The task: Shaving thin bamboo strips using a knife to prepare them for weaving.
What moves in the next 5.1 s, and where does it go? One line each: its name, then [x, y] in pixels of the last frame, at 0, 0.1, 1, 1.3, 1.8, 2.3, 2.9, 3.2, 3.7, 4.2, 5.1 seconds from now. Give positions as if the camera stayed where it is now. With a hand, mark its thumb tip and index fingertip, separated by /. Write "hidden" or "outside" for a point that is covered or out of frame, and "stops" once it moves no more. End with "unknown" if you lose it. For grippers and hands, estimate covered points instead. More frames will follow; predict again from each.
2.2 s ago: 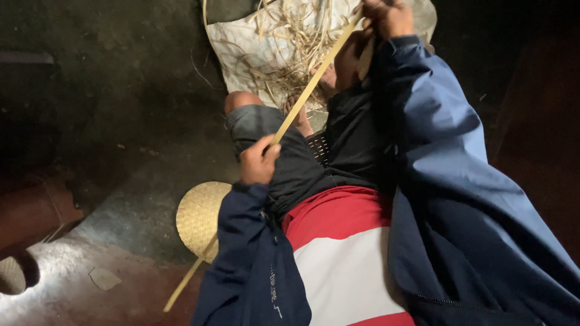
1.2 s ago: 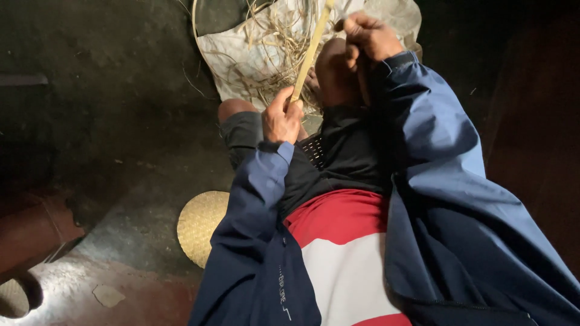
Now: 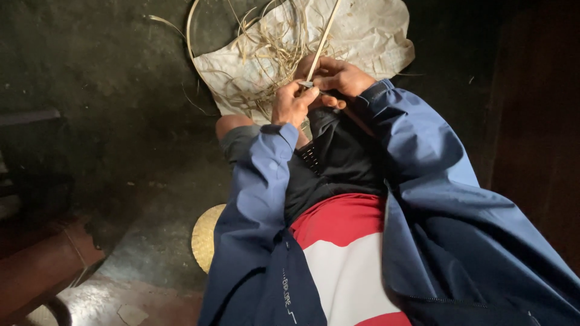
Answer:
long thin bamboo strip: [311, 74] [311, 75] [307, 91] [304, 110] [306, 90] [308, 90] [301, 108] [301, 113] [296, 126] [293, 144] [298, 132]
knife with wooden handle: [333, 95] [334, 96] [331, 92] [337, 76] [329, 89] [331, 90] [333, 86] [334, 86] [334, 82] [336, 78] [338, 82]
left hand: [316, 90]/[313, 92] [316, 91]/[311, 93] [303, 113]/[303, 139] [292, 155]/[292, 175] [304, 97]/[311, 114] [305, 104]/[309, 104] [290, 149]/[293, 152] [289, 162]/[290, 174] [278, 186]/[280, 203] [271, 216]/[275, 233] [296, 165]/[292, 173]
right hand: [315, 87]/[306, 76] [314, 87]/[307, 80] [316, 81]/[313, 80] [320, 63]/[320, 68] [309, 81]/[304, 76] [314, 76]/[309, 77] [315, 74]/[311, 77] [318, 71]/[311, 74] [318, 69]/[315, 73] [321, 65]/[315, 70] [325, 66]/[313, 66]

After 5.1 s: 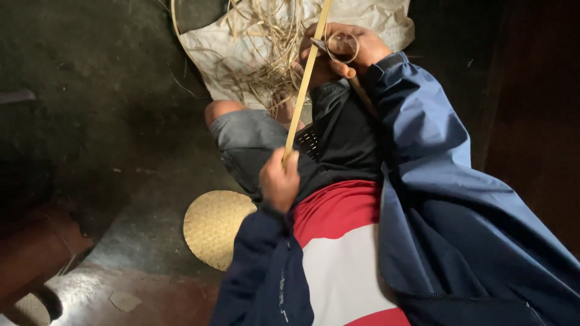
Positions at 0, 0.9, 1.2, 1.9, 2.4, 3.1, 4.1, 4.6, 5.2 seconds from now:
long thin bamboo strip: [296, 118] [307, 72] [304, 88] [298, 124] [293, 137] [303, 99] [305, 76] [304, 58] [305, 56]
knife with wooden handle: [341, 63] [332, 71] [333, 68] [339, 62] [336, 59] [340, 63] [339, 68] [331, 73] [332, 70]
left hand: [294, 153]/[290, 161] [306, 83]/[313, 99] [300, 115]/[307, 126] [285, 186]/[292, 197] [276, 221]/[284, 231] [303, 135]/[298, 144] [301, 78]/[314, 79] [305, 71]/[309, 69] [310, 68]/[303, 77]
right hand: [327, 45]/[314, 45] [315, 61]/[310, 58] [314, 55]/[309, 56] [323, 48]/[313, 53] [321, 42]/[317, 49] [323, 45]/[309, 44] [318, 53]/[303, 49] [314, 66]/[301, 53] [311, 63]/[305, 56]

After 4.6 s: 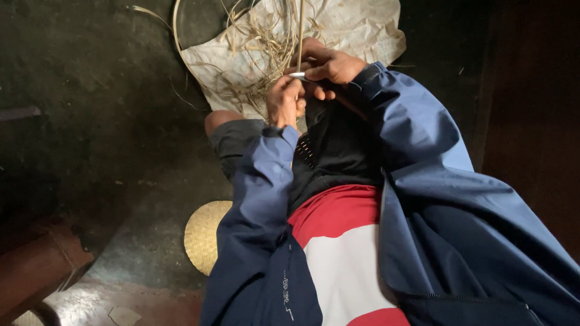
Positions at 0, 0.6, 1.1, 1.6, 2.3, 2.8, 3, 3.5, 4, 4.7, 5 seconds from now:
long thin bamboo strip: [299, 71] [300, 69] [302, 93] [296, 128] [297, 99] [297, 75] [298, 77] [297, 84] [296, 86] [293, 108] [291, 121]
knife with wooden handle: [324, 84] [325, 81] [328, 71] [333, 71] [326, 81] [324, 89] [323, 88] [323, 85] [322, 84] [321, 84] [322, 78]
left hand: [300, 83]/[304, 81] [305, 79]/[299, 88] [300, 122]/[299, 126] [280, 196]/[282, 203] [294, 115]/[307, 117] [303, 92]/[301, 96] [307, 86]/[307, 87] [306, 84]/[299, 103] [304, 85]/[301, 104] [291, 120]/[299, 134] [290, 144]/[289, 161]
right hand: [308, 77]/[295, 66] [305, 75]/[299, 68] [311, 60]/[310, 61] [316, 56]/[316, 56] [309, 72]/[300, 70] [304, 83]/[293, 69] [310, 85]/[297, 68] [305, 77]/[302, 77] [304, 79]/[302, 78] [304, 77]/[302, 77] [308, 70]/[306, 70]

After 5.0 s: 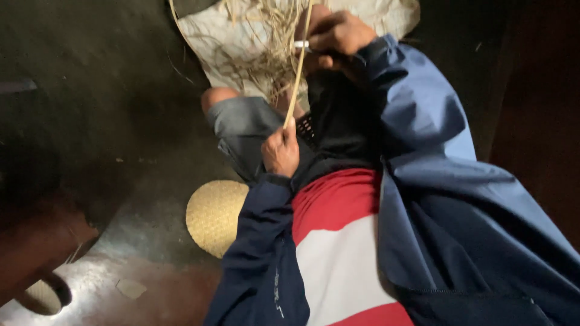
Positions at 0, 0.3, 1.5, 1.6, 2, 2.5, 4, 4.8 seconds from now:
long thin bamboo strip: [294, 100] [292, 105] [286, 131] [285, 131] [275, 117] [287, 72] [270, 114] [276, 110]
left hand: [291, 124]/[290, 142] [289, 134]/[286, 152] [270, 201]/[272, 217] [267, 203]/[268, 220] [287, 117]/[279, 107] [313, 45]/[303, 52] [309, 59]/[294, 79] [314, 71]/[293, 71]
right hand: [312, 44]/[311, 44] [312, 41]/[312, 40] [311, 40]/[317, 40] [310, 42]/[315, 42] [306, 46]/[310, 43] [316, 33]/[309, 39] [312, 49]/[318, 60] [308, 50]/[312, 56]

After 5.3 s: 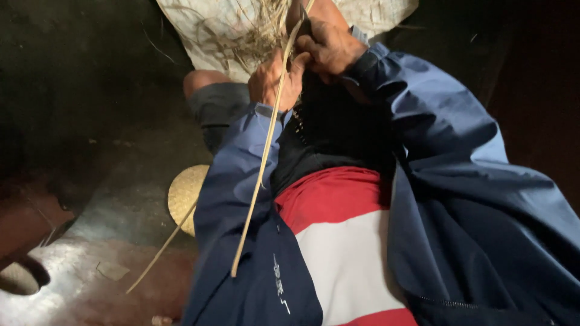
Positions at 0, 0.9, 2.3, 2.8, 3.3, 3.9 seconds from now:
long thin bamboo strip: [275, 91] [265, 91] [263, 48] [270, 47] [288, 49] [292, 54]
knife with wooden handle: [314, 42] [319, 45] [330, 38] [324, 41] [319, 43] [316, 48]
left hand: [306, 56]/[286, 62] [304, 57]/[277, 32] [270, 43]/[262, 57] [276, 49]/[270, 27] [310, 51]/[288, 57] [311, 59]/[304, 52]
right hand: [299, 39]/[298, 44] [300, 33]/[303, 51] [306, 32]/[305, 31] [299, 36]/[301, 43] [296, 39]/[301, 44] [296, 48]/[300, 55]

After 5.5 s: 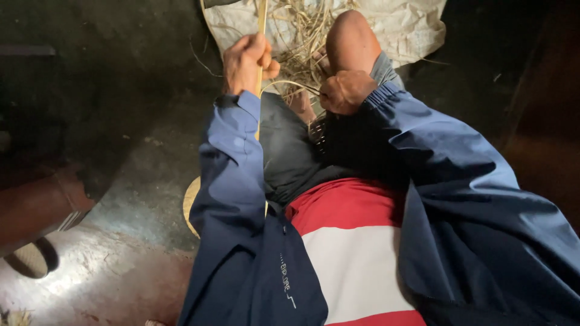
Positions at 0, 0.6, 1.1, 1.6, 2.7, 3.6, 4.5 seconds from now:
long thin bamboo strip: [259, 81] [230, 89] hidden hidden [271, 113] [324, 70] [339, 58]
knife with wooden handle: [343, 92] [338, 102] [337, 74] [341, 78] [376, 34] [377, 54] [369, 72]
left hand: [264, 35]/[271, 51] [186, 24]/[209, 35] [64, 70]/[56, 65] outside [297, 109]/[304, 99] [324, 64]/[333, 68] [341, 62]/[344, 67]
right hand: [322, 96]/[332, 98] [324, 109]/[331, 108] [321, 78]/[316, 67] [318, 67]/[320, 78] [369, 3]/[359, 12] [385, 2]/[349, 27] [354, 53]/[345, 35]

